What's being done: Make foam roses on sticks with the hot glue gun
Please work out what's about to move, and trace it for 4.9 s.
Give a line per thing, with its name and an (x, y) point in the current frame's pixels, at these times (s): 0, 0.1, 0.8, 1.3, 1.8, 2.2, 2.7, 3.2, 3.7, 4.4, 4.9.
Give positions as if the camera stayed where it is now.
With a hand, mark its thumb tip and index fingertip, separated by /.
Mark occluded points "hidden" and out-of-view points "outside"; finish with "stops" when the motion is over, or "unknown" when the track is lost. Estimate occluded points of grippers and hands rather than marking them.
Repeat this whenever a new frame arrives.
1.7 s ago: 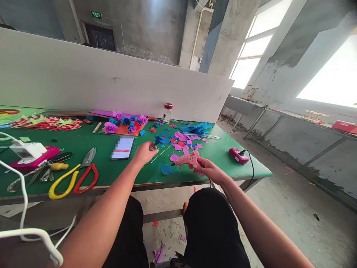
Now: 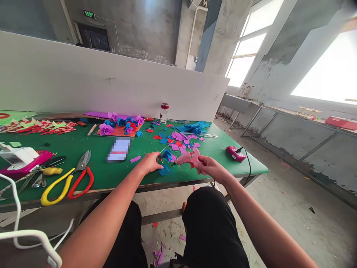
pink hot glue gun: (190, 159) (192, 158) (198, 154) (210, 145) (212, 140) (210, 138) (210, 138) (211, 146) (208, 154) (207, 156) (208, 157)
blue foam rose on a stick: (166, 155) (165, 155) (162, 146) stops
left hand: (161, 167)/(161, 162) (161, 167)/(161, 161) (158, 159)/(157, 156) (159, 159)/(156, 156) (158, 159)/(157, 157) (158, 159)/(156, 157) (157, 157)/(156, 156) (157, 157)/(155, 156) stops
right hand: (193, 164)/(194, 166) (195, 162)/(195, 164) (201, 161)/(203, 159) (210, 152)/(216, 152) (213, 147)/(219, 146) (211, 146)/(217, 145) (210, 146)/(217, 145) (211, 153)/(213, 151) (209, 159)/(212, 161) (207, 157)/(212, 159) (220, 146)/(219, 149)

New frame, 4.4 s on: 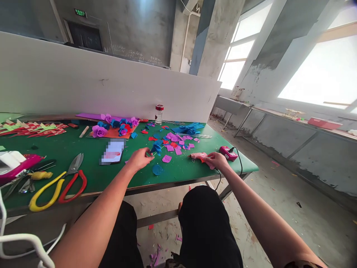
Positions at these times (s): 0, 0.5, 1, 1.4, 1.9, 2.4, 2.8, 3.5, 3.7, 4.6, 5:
blue foam rose on a stick: (157, 147) (156, 146) (157, 148) (159, 148) (158, 142) (153, 149) (159, 155) (158, 154) (157, 148) (155, 131) (155, 140)
round blue foam petal: (158, 170) (158, 170) (158, 170) (158, 170) (158, 170) (158, 170) (158, 170) (157, 169) (157, 167) (174, 141) (175, 140)
long translucent glue stick: hidden hidden (190, 136) (199, 136) (207, 138) (178, 148) (175, 149) (178, 155) (192, 166) stops
left hand: (155, 157)/(152, 158) (153, 156)/(150, 156) (155, 153)/(152, 156) (157, 154)/(155, 155) (158, 153)/(156, 153) (153, 164)/(151, 164) (153, 167)/(154, 168) (152, 165)/(153, 167) (153, 162)/(152, 163) (154, 139)/(153, 141) (153, 145)/(151, 150)
right hand: (202, 158)/(207, 160) (214, 146)/(213, 150) (195, 139)/(196, 137) (205, 139)/(201, 136) (214, 150)/(213, 156) (187, 158)/(183, 156) (180, 156)/(178, 155) (173, 154)/(169, 153) (167, 161)/(165, 160) (179, 141)/(181, 148) (180, 140)/(177, 147)

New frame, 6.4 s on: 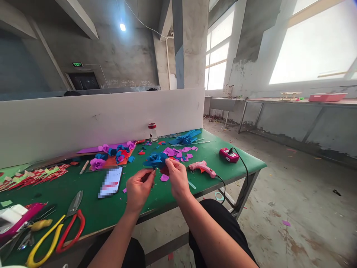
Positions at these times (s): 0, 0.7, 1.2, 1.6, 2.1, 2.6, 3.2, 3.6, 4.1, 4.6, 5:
blue foam rose on a stick: (155, 161) (155, 160) (156, 161) (154, 161) (153, 161) (146, 169) (146, 168) (152, 162) (153, 165) (143, 180) (144, 177)
left hand: (156, 172)/(156, 174) (155, 172)/(156, 174) (154, 172)/(157, 175) (153, 173)/(155, 173) (151, 172)/(154, 172) (144, 175)/(146, 180) (147, 175)/(149, 178) (156, 171)/(158, 176) (149, 169)/(148, 169) (139, 173)/(139, 174) (139, 171)/(139, 172)
right hand: (166, 159)/(164, 169) (165, 160)/(166, 172) (164, 160)/(162, 169) (164, 168)/(160, 164) (157, 166)/(156, 166) (152, 171)/(149, 173) (153, 171)/(150, 171) (153, 172)/(157, 161) (156, 173)/(158, 163) (148, 189)/(148, 179) (150, 185)/(152, 176)

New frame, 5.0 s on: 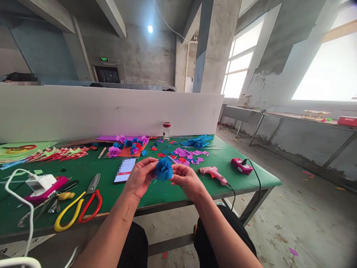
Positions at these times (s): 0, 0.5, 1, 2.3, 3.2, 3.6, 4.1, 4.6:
blue foam rose on a stick: (164, 168) (173, 157) (174, 157) (176, 155) (175, 156) (174, 157) (174, 156) (177, 155)
left hand: (161, 162)/(159, 163) (169, 166)/(168, 165) (174, 165)/(168, 164) (170, 162)/(165, 160) (173, 162)/(171, 163) (172, 164)/(169, 162) (173, 163)/(169, 161) (168, 165)/(169, 164)
right hand: (170, 177)/(170, 169) (176, 164)/(178, 161) (176, 163)/(179, 161) (177, 161)/(180, 161) (176, 162)/(179, 162) (175, 163)/(178, 163) (175, 163)/(178, 163) (177, 161)/(182, 162)

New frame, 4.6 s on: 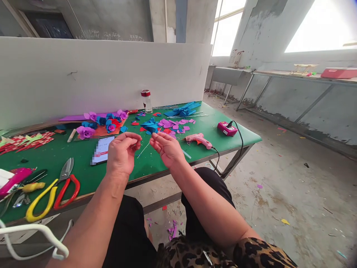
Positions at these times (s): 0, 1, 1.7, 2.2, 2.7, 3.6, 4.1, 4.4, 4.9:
blue foam rose on a stick: (150, 127) (140, 130) (134, 129) (150, 142) (151, 139) (149, 129) (147, 127) (150, 129) (150, 144)
left hand: (140, 139)/(140, 138) (148, 136)/(144, 134) (145, 135)/(141, 134) (145, 145)/(142, 149) (121, 137)/(127, 132) (148, 147)/(150, 144) (153, 145)/(153, 149) (156, 148)/(157, 151) (120, 141)/(126, 138)
right hand: (151, 133)/(158, 134) (145, 138)/(148, 134) (147, 142)/(143, 131) (150, 146)/(148, 148) (154, 147)/(150, 149) (145, 140)/(150, 143) (146, 139)/(149, 136) (148, 137)/(146, 141) (147, 147)/(148, 151)

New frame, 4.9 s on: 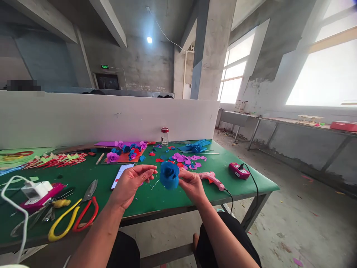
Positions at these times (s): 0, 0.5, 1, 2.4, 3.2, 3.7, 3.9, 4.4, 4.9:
pink hot glue gun: (211, 178) (211, 178) (211, 178) (211, 178) (211, 178) (211, 178) (211, 178) (210, 174) (187, 165)
blue foam rose on a stick: (169, 175) (166, 190) (167, 193) (174, 160) (162, 161) stops
left hand: (156, 170)/(157, 168) (160, 178)/(160, 180) (159, 175)/(159, 184) (174, 182)/(173, 182) (144, 167)/(146, 169) (148, 165)/(150, 163) (162, 170)/(165, 175) (186, 184)/(190, 185) (200, 171)/(200, 174)
right hand: (174, 178)/(172, 182) (169, 189)/(165, 189) (171, 191)/(167, 192) (171, 169)/(171, 169) (236, 185)/(230, 184) (276, 202)/(275, 203) (276, 198)/(266, 206) (221, 180)/(222, 183) (195, 177)/(197, 179)

